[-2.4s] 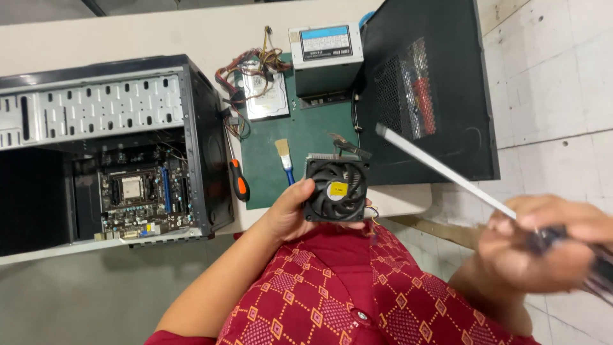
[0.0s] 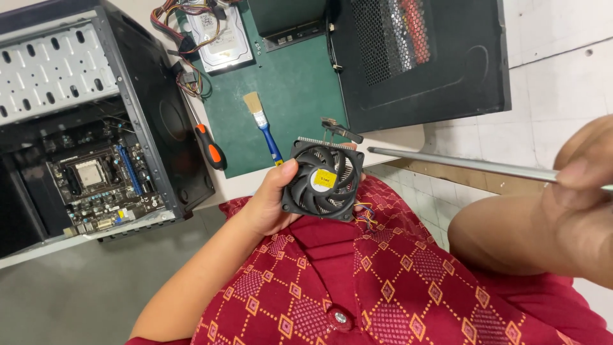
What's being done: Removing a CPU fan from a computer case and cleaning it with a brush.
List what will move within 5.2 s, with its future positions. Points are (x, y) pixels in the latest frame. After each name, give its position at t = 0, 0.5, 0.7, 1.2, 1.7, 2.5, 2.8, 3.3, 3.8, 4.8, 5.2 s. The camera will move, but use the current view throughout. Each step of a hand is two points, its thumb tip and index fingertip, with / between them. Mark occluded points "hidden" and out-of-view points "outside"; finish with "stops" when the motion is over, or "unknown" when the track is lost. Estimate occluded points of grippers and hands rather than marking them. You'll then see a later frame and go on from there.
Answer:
black CPU fan with heatsink: (324, 180) (326, 181) (326, 181) (328, 174) (320, 162) (310, 165) (312, 166) (324, 176) (314, 162) stops
long black-handled screwdriver: (541, 174) (535, 176) (526, 172) (505, 158) (522, 119) (481, 217) (465, 209) (460, 222) (441, 143) (442, 162) (441, 151)
left hand: (297, 161)/(346, 159) (300, 162)/(349, 161) (301, 162)/(349, 158) (305, 158)/(348, 155) (303, 148)/(336, 145) (292, 153)/(333, 138) (295, 154)/(330, 147) (318, 172)/(340, 159) (301, 150)/(327, 151) (299, 156)/(323, 152) (297, 154)/(321, 148)
right hand: outside/(573, 180) outside/(560, 185) outside/(549, 172) (610, 108)/(519, 152) (503, 74)/(584, 78) (433, 181)/(494, 182) (421, 165)/(477, 176) (406, 242)/(436, 225) (586, 180)/(572, 73) (594, 219)/(547, 199) (575, 168)/(554, 172)

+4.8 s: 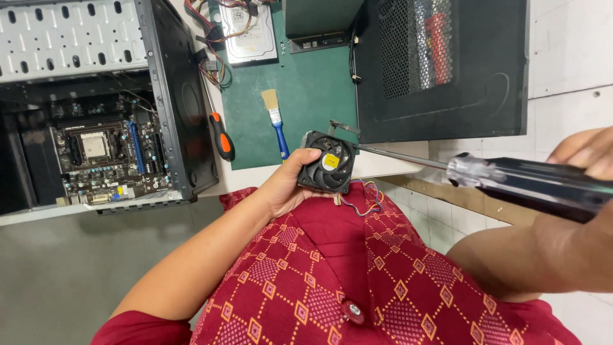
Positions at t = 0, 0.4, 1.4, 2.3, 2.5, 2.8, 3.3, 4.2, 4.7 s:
black CPU fan with heatsink: (328, 163) (327, 160) (261, 144) (273, 152) (264, 159) (233, 94) (247, 73) (256, 97) (251, 101)
long black-handled screwdriver: (465, 171) (466, 159) (334, 122) (292, 127) stops
blue and yellow paintbrush: (280, 132) (280, 132) (280, 132) (280, 132) (280, 132) (224, 153) (255, 155) (240, 77) (162, 107)
left hand: (319, 152)/(339, 153) (317, 150)/(337, 149) (247, 127)/(263, 140) (258, 147)/(276, 138) (249, 154)/(264, 141) (214, 75)/(251, 75) (227, 56)/(257, 62) (233, 56)/(272, 70) (239, 61)/(270, 72)
right hand: (612, 230)/(563, 213) (596, 183)/(575, 186) (350, 159)/(343, 155) (270, 131)/(260, 118) (268, 139)/(267, 126) (278, 119)/(280, 108) (288, 168)/(292, 150) (273, 74)/(266, 70) (222, 98)/(221, 95)

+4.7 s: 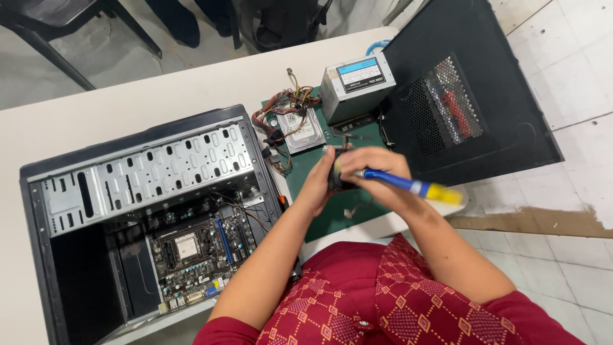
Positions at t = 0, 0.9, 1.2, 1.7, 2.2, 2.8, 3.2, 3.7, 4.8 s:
black CPU fan with heatsink: (337, 174) (348, 165) (349, 166) (349, 166) (347, 168) (347, 169) (351, 174) stops
blue and yellow paintbrush: (397, 181) (432, 159) (431, 166) (425, 162) (430, 173) (426, 166) (424, 161) (419, 161) (389, 146)
left hand: (331, 148)/(343, 151) (362, 171)/(353, 142) (363, 173)/(353, 142) (361, 172)/(352, 144) (363, 177)/(352, 143) (362, 180)/(348, 142) (372, 195)/(359, 147) (374, 200)/(362, 151) (373, 199)/(357, 150)
right hand: (340, 176)/(342, 173) (375, 160)/(390, 153) (369, 168)/(391, 156) (375, 152)/(394, 148) (373, 168)/(392, 162) (381, 157)/(386, 144) (374, 175)/(377, 160) (375, 175)/(377, 160) (367, 165)/(376, 167)

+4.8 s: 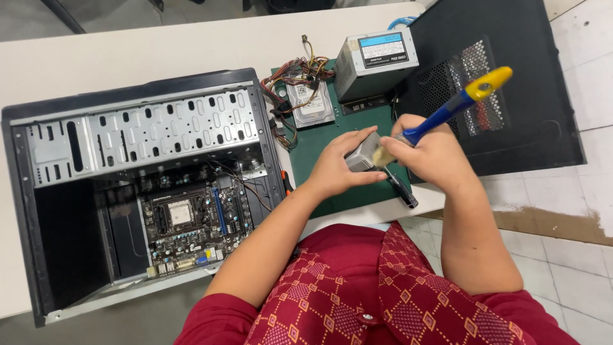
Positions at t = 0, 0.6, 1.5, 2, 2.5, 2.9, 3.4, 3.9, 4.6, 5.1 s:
black CPU fan with heatsink: (365, 154) (368, 156) (366, 155) (366, 156) (366, 157) (360, 149) (357, 148) (351, 144) (347, 145) (339, 137)
blue and yellow paintbrush: (436, 119) (448, 123) (462, 138) (455, 142) (456, 126) (457, 129) (449, 146) (451, 140) (420, 153) (402, 172)
left hand: (384, 181)/(373, 128) (386, 184)/(377, 131) (384, 180)/(375, 130) (384, 181)/(374, 130) (383, 181)/(372, 132) (381, 167)/(369, 123) (377, 165)/(365, 123) (341, 123)/(350, 128) (339, 121)/(345, 119) (329, 123)/(335, 125)
right hand: (384, 145)/(392, 148) (392, 143)/(400, 148) (401, 143)/(403, 134) (385, 164)/(389, 152) (393, 140)/(396, 133) (395, 150)/(399, 140) (380, 164)/(386, 152) (394, 128)/(398, 124) (370, 158)/(372, 152) (364, 160)/(366, 153)

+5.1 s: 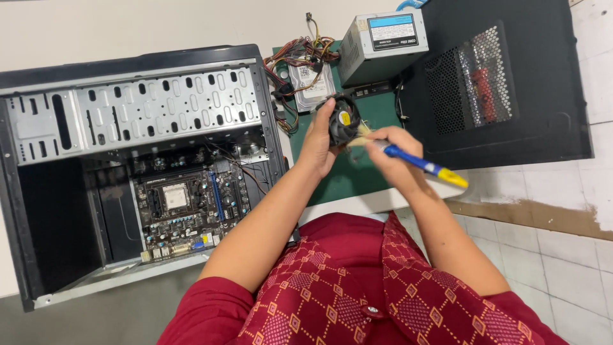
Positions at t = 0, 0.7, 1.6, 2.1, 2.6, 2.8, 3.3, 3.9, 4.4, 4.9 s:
black CPU fan with heatsink: (343, 120) (342, 121) (340, 120) (335, 118) (336, 120) (336, 118) (336, 118) (327, 118) (331, 116) (332, 115)
blue and yellow paintbrush: (407, 158) (394, 168) (404, 166) (441, 151) (414, 177) (394, 169) (395, 173) (368, 178) (380, 186) (383, 187)
left hand: (333, 104)/(338, 107) (330, 102)/(339, 106) (321, 101)/(338, 108) (334, 107)/(324, 107) (336, 107)/(323, 111) (338, 107)/(325, 111) (338, 104)/(327, 110) (329, 105)/(317, 112) stops
right hand: (369, 144)/(371, 137) (352, 155)/(357, 148) (361, 146)/(367, 140) (403, 128)/(405, 126) (388, 150)/(389, 144) (364, 152)/(365, 143) (366, 154)/(368, 143) (349, 166)/(344, 157) (358, 172)/(351, 160) (350, 180)/(350, 164)

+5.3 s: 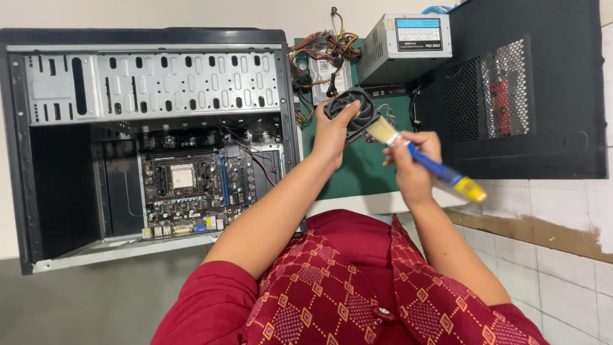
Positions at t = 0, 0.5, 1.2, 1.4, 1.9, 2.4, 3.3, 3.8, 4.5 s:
black CPU fan with heatsink: (352, 113) (359, 117) (368, 129) (368, 129) (365, 128) (366, 130) (366, 130) (367, 132) (350, 119)
blue and yellow paintbrush: (425, 161) (467, 143) (414, 144) (435, 135) (500, 120) (475, 128) (474, 129) (474, 139) (396, 172)
left hand: (359, 101)/(336, 101) (361, 103)/(342, 100) (351, 102)/(358, 105) (351, 102)/(357, 105) (350, 98)/(362, 103) (360, 96)/(369, 107) (359, 95)/(368, 108) (360, 96)/(370, 106) (326, 99)/(329, 111)
right hand: (398, 138)/(402, 136) (446, 118)/(459, 116) (384, 133)/(384, 126) (412, 120)/(407, 115) (480, 104)/(490, 109) (486, 117)/(473, 122) (488, 117)/(473, 125) (490, 126)/(473, 133) (390, 178)/(388, 174)

